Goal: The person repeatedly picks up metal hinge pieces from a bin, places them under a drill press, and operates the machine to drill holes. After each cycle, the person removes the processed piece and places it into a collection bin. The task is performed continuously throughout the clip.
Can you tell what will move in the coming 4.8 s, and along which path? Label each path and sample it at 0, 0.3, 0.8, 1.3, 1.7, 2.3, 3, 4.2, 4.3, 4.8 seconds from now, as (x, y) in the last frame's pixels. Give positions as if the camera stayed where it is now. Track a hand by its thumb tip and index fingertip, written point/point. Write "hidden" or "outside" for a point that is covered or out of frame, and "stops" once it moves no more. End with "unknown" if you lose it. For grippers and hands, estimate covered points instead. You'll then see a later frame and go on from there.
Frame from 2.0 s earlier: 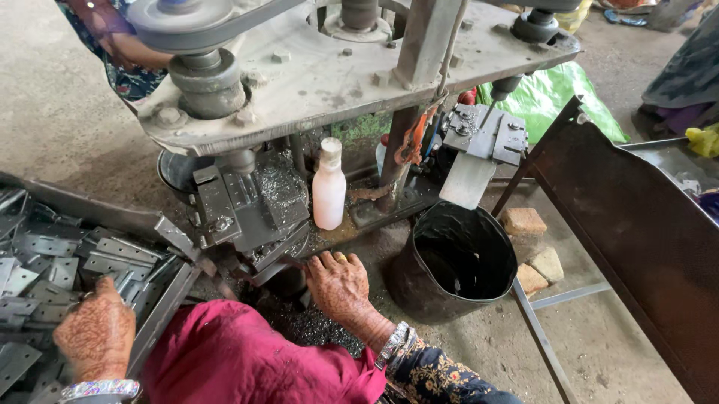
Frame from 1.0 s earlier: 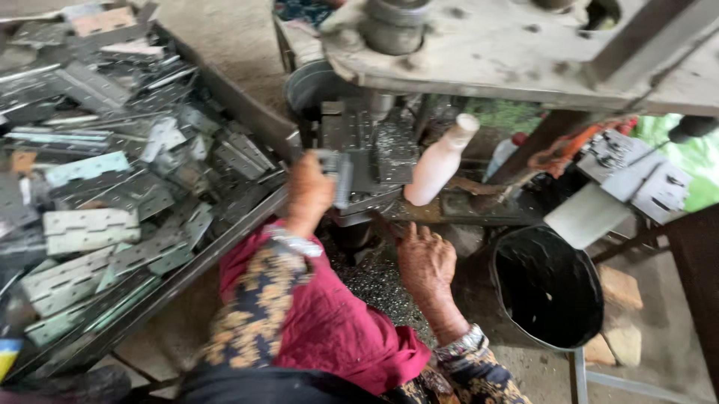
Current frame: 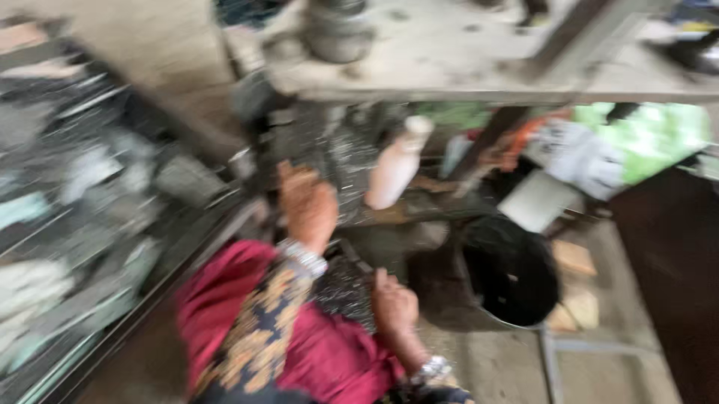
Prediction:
metal drill press lever: (365, 268) (366, 257) (363, 259) (370, 270) (368, 256) (369, 275) (364, 246) (351, 260) (349, 259) (359, 250)
steel hinge: (306, 174) (333, 183) (316, 171) (318, 171) (320, 165) (313, 159) (314, 206) (304, 207) (303, 204) (313, 193)
left hand: (320, 185)/(315, 181) (342, 204)/(328, 192) (314, 194)/(307, 181) (317, 190)/(310, 177) (316, 183)/(310, 177) (312, 183)/(309, 169) (322, 215)/(309, 210) (316, 222)/(296, 203) (312, 218)/(291, 202) (321, 220)/(306, 207)
right hand: (377, 287)/(382, 277) (381, 286)/(387, 281) (374, 287)/(382, 273) (382, 291)/(387, 284) (380, 282)/(386, 277) (380, 293)/(385, 288) (374, 275)/(382, 261) (356, 268)/(358, 267) (355, 268)/(357, 267) (364, 265)/(368, 264)

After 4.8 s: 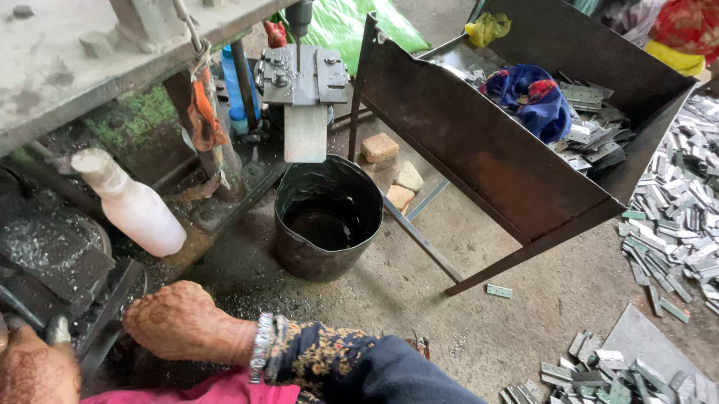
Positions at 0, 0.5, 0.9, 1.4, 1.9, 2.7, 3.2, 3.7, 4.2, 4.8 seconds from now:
metal drill press lever: (124, 322) (147, 320) (152, 329) (193, 312) (194, 320) (178, 313) (115, 312) (96, 308) (108, 308) (87, 302)
steel hinge: (20, 311) (20, 305) outside outside outside outside outside outside hidden hidden
steel hinge: hidden hidden hidden hidden hidden hidden hidden hidden outside (35, 383)
left hand: (68, 324)/(32, 330) (63, 323)/(24, 333) (40, 322)/(25, 330) (51, 294)/outside (33, 295)/(1, 292) (12, 273)/outside outside outside outside (41, 377)/(33, 370)
right hand: (142, 330)/(152, 322) (162, 340)/(174, 316) (164, 330)/(175, 317) (197, 328)/(217, 308) (193, 330)/(204, 305) (188, 314)/(201, 302) (132, 297)/(134, 275) (99, 282)/(109, 268) (107, 285)/(118, 268) outside/(34, 368)

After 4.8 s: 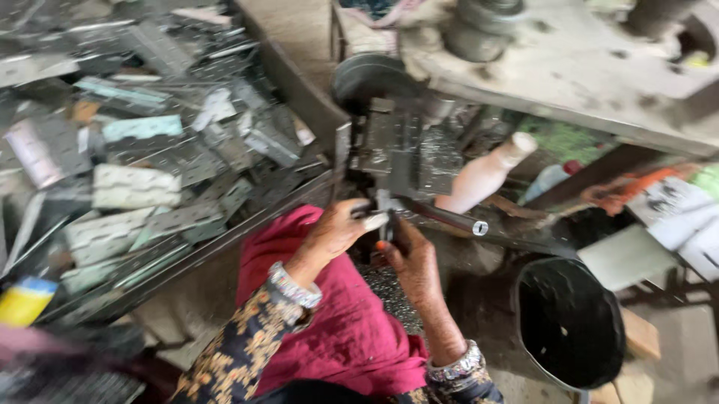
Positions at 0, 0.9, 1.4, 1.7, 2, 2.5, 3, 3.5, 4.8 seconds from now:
metal drill press lever: (444, 218) (424, 225) (433, 227) (434, 226) (431, 245) (433, 254) (436, 269) (436, 274) (485, 273)
steel hinge: (377, 218) (412, 196) (403, 173) (406, 171) (404, 159) (410, 151) (409, 151) (404, 151) (409, 173)
left hand: (380, 218)/(375, 208) (393, 205)/(416, 186) (409, 205)/(402, 187) (415, 202)/(406, 190) (416, 187)/(404, 166) (419, 181)/(409, 166) (413, 174)/(406, 158) (410, 173)/(407, 158) (424, 195)/(409, 173)
right hand: (378, 242)/(389, 213) (423, 231)/(434, 216) (446, 244)/(450, 244) (452, 239)/(451, 248) (445, 257)/(452, 267) (432, 282)/(447, 279) (430, 286)/(440, 289) (431, 299)/(439, 287) (438, 280)/(449, 264)

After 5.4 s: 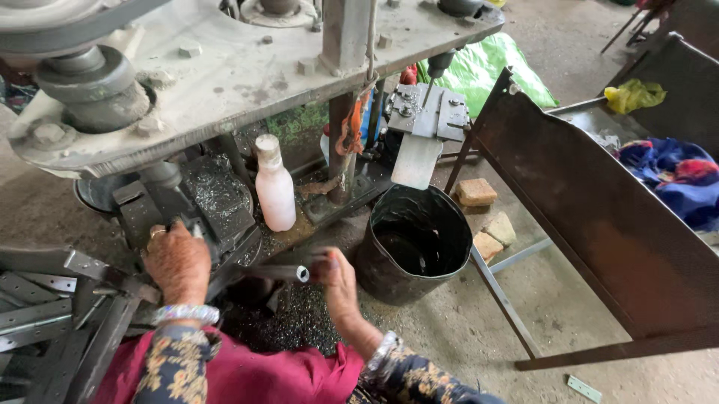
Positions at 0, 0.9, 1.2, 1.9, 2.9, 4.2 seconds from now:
metal drill press lever: (270, 272) (270, 272) (229, 252) (219, 270) (243, 283) (253, 277)
steel hinge: (187, 228) (183, 239) (190, 229) (164, 224) (157, 231) (162, 209)
left hand: (196, 235)/(185, 231) (177, 244)/(172, 233) (212, 263)/(200, 230) (204, 238)/(176, 232) (181, 244)/(175, 245) (185, 223)/(176, 218)
right hand: (333, 255)/(313, 255) (358, 271)/(359, 272) (240, 236)/(252, 233) (276, 269)/(276, 258) (287, 287)/(291, 280) (285, 292)/(295, 289)

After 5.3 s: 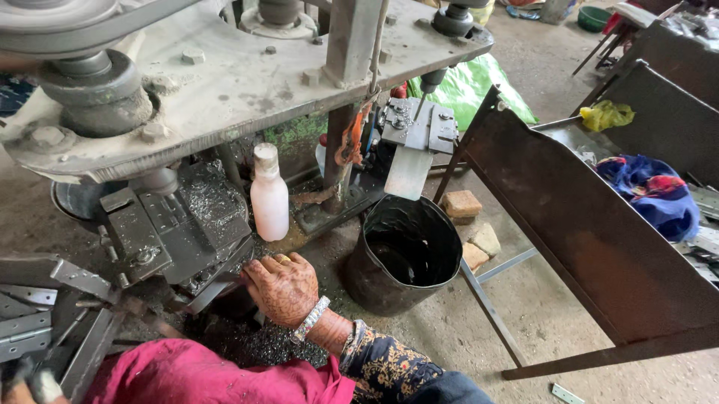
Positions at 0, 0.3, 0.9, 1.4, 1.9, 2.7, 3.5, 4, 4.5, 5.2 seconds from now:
metal drill press lever: (238, 279) (238, 280) (238, 282) (242, 281) (253, 286) (254, 278) (239, 283) stops
steel hinge: hidden hidden hidden (23, 371) (224, 291) (238, 306) (175, 268) (175, 249) (181, 252) (156, 240)
right hand: (248, 285)/(247, 268) (250, 285)/(251, 271) (250, 287)/(251, 274) (252, 287)/(254, 275) (239, 309)/(253, 285) (244, 294)/(260, 286) (241, 284)/(257, 268) (264, 287)/(265, 271) (265, 280)/(272, 282) (262, 273)/(273, 278)

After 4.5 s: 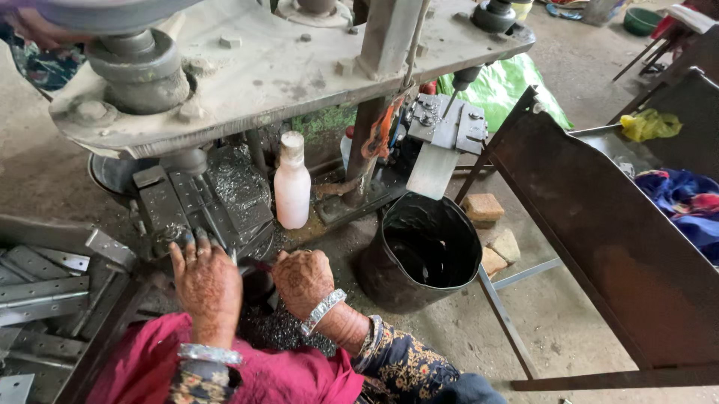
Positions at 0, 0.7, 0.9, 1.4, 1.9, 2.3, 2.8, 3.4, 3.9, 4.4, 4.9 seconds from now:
metal drill press lever: (261, 266) (259, 265) (268, 267) (279, 269) (283, 286) (280, 274) (283, 297) (284, 286) (269, 281) (263, 272) (265, 270)
steel hinge: (206, 233) (184, 219) (184, 215) (179, 212) (178, 216) (178, 206) (176, 218) (178, 209) (183, 222) (193, 214) (198, 225)
left hand: (229, 248)/(209, 237) (210, 237)/(194, 229) (215, 236)/(197, 225) (209, 234)/(194, 225) (207, 240)/(190, 227) (209, 235)/(192, 225) (208, 228)/(191, 217) (201, 229)/(193, 225) (218, 235)/(199, 213) (213, 226)/(201, 222) (232, 251)/(207, 233)
right hand: (284, 268)/(291, 270) (282, 260)/(292, 266) (290, 268)/(299, 268) (298, 283)/(305, 277) (297, 290)/(306, 285) (296, 286)/(304, 277) (300, 304)/(303, 287) (305, 298)/(306, 284) (289, 291)/(292, 285) (279, 280)/(286, 281) (282, 283)/(287, 283)

